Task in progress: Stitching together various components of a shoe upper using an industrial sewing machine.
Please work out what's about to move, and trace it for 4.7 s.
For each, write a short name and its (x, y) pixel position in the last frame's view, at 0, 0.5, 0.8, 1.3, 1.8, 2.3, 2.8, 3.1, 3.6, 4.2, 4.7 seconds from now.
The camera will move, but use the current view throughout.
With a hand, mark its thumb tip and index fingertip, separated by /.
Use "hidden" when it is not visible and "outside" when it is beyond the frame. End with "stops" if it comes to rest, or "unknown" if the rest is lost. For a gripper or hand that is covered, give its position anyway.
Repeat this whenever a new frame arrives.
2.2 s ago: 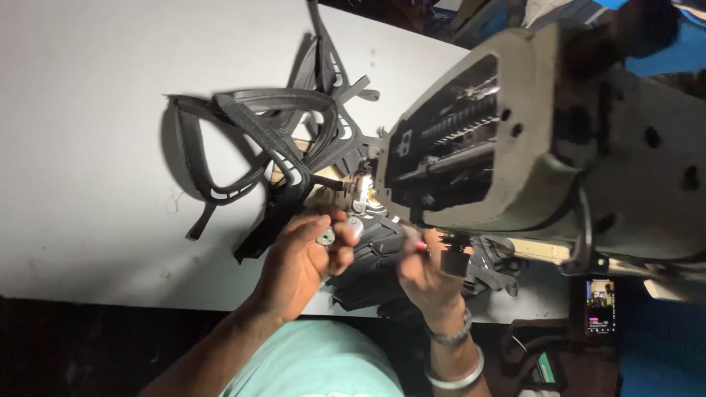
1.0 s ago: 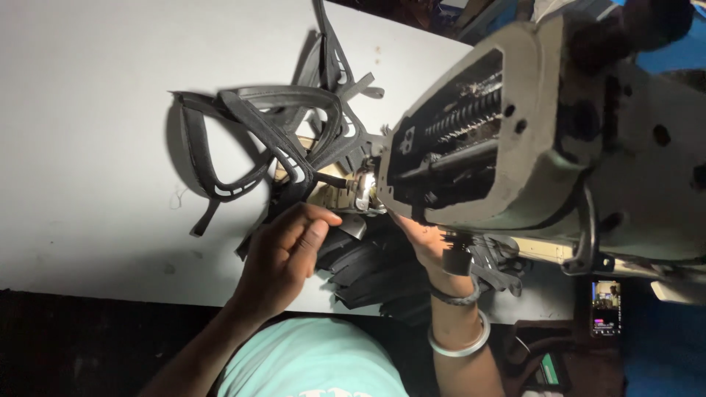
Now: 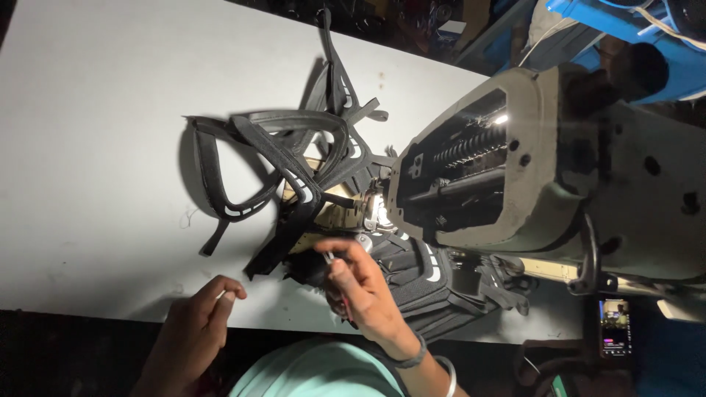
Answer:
red-handled thread snips: (342, 293) (463, 306) (521, 318) hidden hidden hidden hidden hidden hidden hidden hidden
black V-shaped shoe upper piece: (302, 192) (302, 192) (302, 192) (302, 192) (306, 197) (276, 180) (276, 236) (306, 230) (350, 198) (367, 215) (366, 207)
left hand: (233, 290)/(242, 295) (257, 310)/(263, 306) (354, 258)/(363, 239) (375, 291)/(376, 303) (306, 227)/(297, 214) (267, 211)/(275, 195) (255, 255)/(261, 236) (307, 262)/(312, 249) (351, 231)/(351, 207) (359, 239)/(359, 214) (351, 237)/(351, 211)
right hand: (338, 260)/(319, 254) (440, 298)/(441, 284) (523, 314)/(522, 302) (395, 304)/(386, 293) (462, 235)/(458, 214) (434, 306)/(435, 278) (334, 287)/(337, 241) (371, 276)/(366, 263) (382, 266)/(390, 258) (385, 245)/(388, 225) (346, 305)/(371, 258)

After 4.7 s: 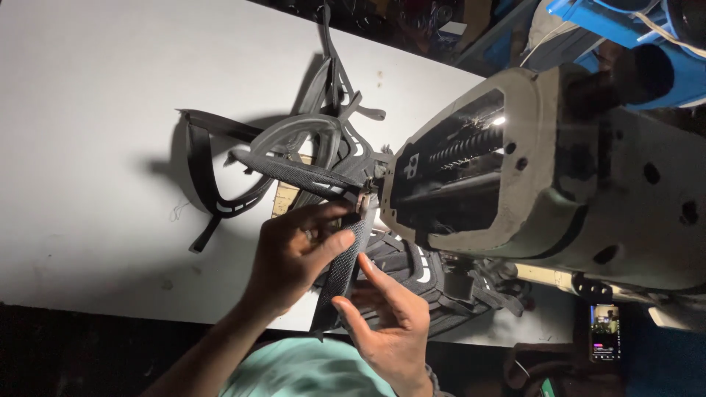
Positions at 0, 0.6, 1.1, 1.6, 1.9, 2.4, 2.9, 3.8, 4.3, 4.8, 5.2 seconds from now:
black V-shaped shoe upper piece: (360, 203) (354, 170) (343, 152) (344, 140) stops
black V-shaped shoe upper piece: hidden hidden hidden (419, 251) (347, 320) (341, 325) (333, 318) (335, 278) (338, 237) (353, 199) (348, 196)
left hand: (344, 233)/(345, 206) (338, 252)/(342, 219) (342, 229)/(347, 194) (334, 223)/(327, 200) (354, 265)/(346, 245) (342, 269)/(348, 253) (343, 227)/(346, 209) (338, 227)/(336, 205) (330, 236)/(327, 228) (356, 193)/(351, 188) (340, 224)/(348, 207)
right hand: (337, 301)/(364, 254) (341, 288)/(359, 249) (381, 247)/(388, 230) (400, 237)/(414, 229) (355, 302)/(385, 261) (343, 316)/(384, 269) (335, 297)/(363, 243) (336, 284)/(358, 240) (349, 256)/(357, 227) (386, 261)/(369, 221) (412, 235)/(404, 214)

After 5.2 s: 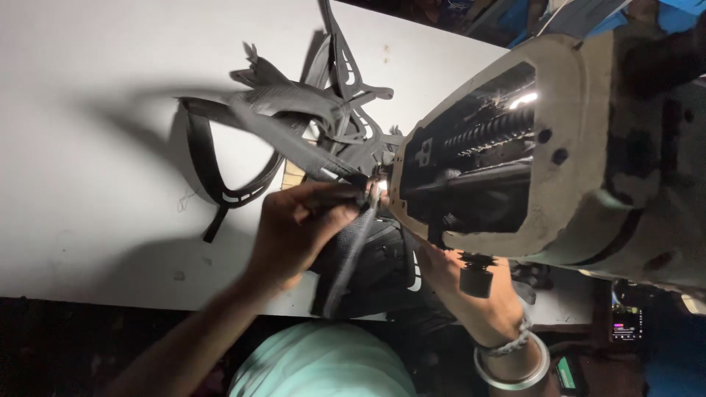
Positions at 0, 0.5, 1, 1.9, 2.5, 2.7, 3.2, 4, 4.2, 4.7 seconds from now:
black V-shaped shoe upper piece: (359, 190) (347, 183) (345, 175) (345, 191) (351, 170) (345, 159) (332, 156) (332, 156) hidden hidden
black V-shaped shoe upper piece: hidden hidden hidden hidden hidden hidden (410, 279) (332, 302) (337, 284) (350, 233)
left hand: (352, 220)/(359, 201) (343, 196)/(344, 175) (352, 192)/(362, 175) (344, 209)/(347, 176) (340, 249)/(339, 205) (346, 224)/(344, 176) (356, 247)/(345, 244) (342, 234)/(346, 196) (340, 247)/(341, 225) (340, 233)/(338, 225)
right hand: (428, 228)/(419, 206) (643, 299)/(686, 308) (582, 291)/(655, 299) (352, 270)/(369, 225) (359, 272)/(368, 248) (387, 246)/(406, 227) (397, 283)/(418, 273) (337, 282)/(362, 236) (336, 295)/(357, 248) (359, 249)/(367, 222)

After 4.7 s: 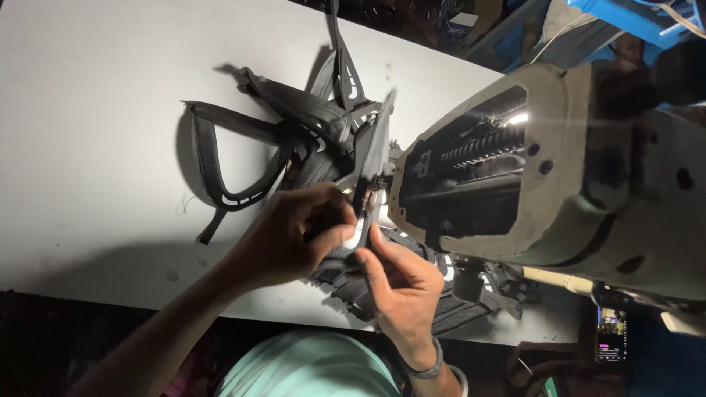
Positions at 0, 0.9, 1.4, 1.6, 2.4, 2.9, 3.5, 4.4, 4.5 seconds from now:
black V-shaped shoe upper piece: (355, 238) (355, 194) (351, 194) (350, 197) (351, 198) (359, 154) (361, 148) (346, 149) (346, 149)
black V-shaped shoe upper piece: hidden hidden hidden hidden hidden hidden (433, 264) (334, 304) (335, 296)
left hand: (347, 237)/(345, 229) (350, 217)/(353, 197) (347, 197)/(351, 178) (357, 203)/(359, 189) (349, 215)/(348, 186) (339, 263)/(335, 224) (356, 203)/(351, 164) (348, 233)/(352, 207) (345, 242)/(347, 219)
right hand: (363, 255)/(372, 229) (413, 264)/(400, 224) (531, 277)/(538, 282) (620, 319)/(667, 334) (346, 277)/(369, 234) (345, 292)/(354, 272) (414, 255)/(418, 250) (340, 288)/(366, 245) (337, 295)/(362, 252)

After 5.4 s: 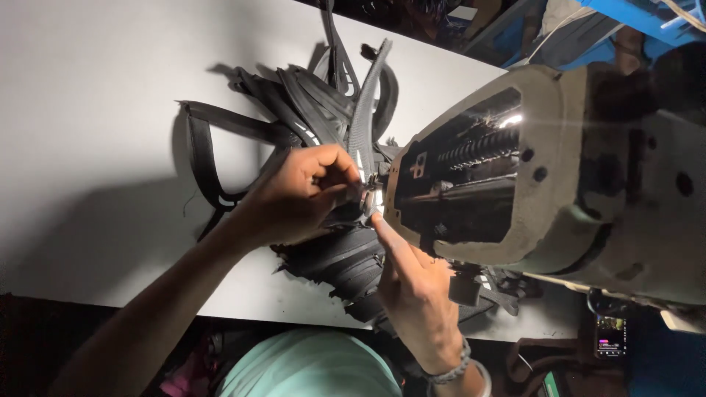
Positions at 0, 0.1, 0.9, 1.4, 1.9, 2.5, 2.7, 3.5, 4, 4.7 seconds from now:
black V-shaped shoe upper piece: (364, 198) (363, 192) (356, 185) (351, 193) (350, 201) (352, 197) (356, 175) (358, 163) (331, 175) (331, 175)
black V-shaped shoe upper piece: hidden hidden hidden hidden hidden hidden hidden (439, 258) (347, 319) (339, 280)
left hand: (358, 191)/(351, 188) (358, 196)/(354, 193) (344, 204)/(348, 183) (350, 202)/(362, 184) (344, 221)/(354, 208) (341, 242)/(333, 203) (338, 265)/(333, 225) (345, 213)/(343, 173) (345, 233)/(348, 221) (335, 258)/(338, 236)
right hand: (396, 262)/(379, 213) (400, 273)/(379, 212) (536, 299)/(555, 291) (574, 305)/(638, 317) (620, 326)/(684, 325) (340, 287)/(354, 260) (342, 296)/(354, 273) (424, 246)/(436, 241) (352, 275)/(366, 240) (333, 302)/(353, 263)

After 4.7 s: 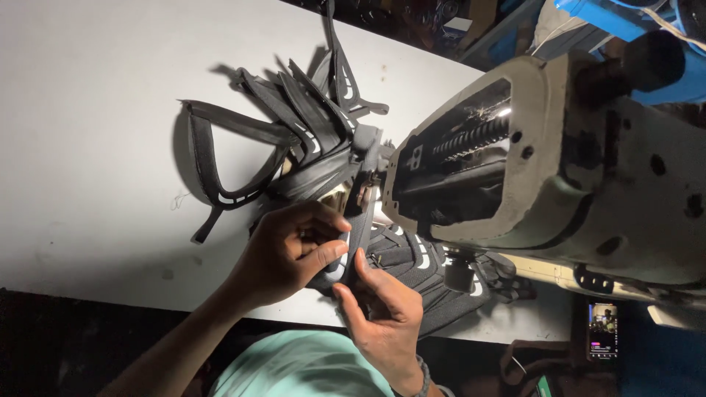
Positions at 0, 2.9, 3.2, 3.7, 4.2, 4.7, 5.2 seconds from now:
black V-shaped shoe upper piece: (341, 268) (344, 260) (332, 257) (338, 251) (314, 267) (312, 274) (351, 182)
left hand: (338, 246)/(340, 226) (336, 278)/(318, 268) (325, 272)/(303, 262) (331, 264)/(308, 262) (302, 265)/(312, 295) (305, 293)/(304, 299) (340, 186)/(344, 195)
right hand: (336, 289)/(355, 252) (445, 384)/(431, 352) (350, 309)/(340, 276) (339, 282)/(357, 282) (404, 281)/(388, 299) (362, 248)/(391, 272) (422, 232)/(416, 209)

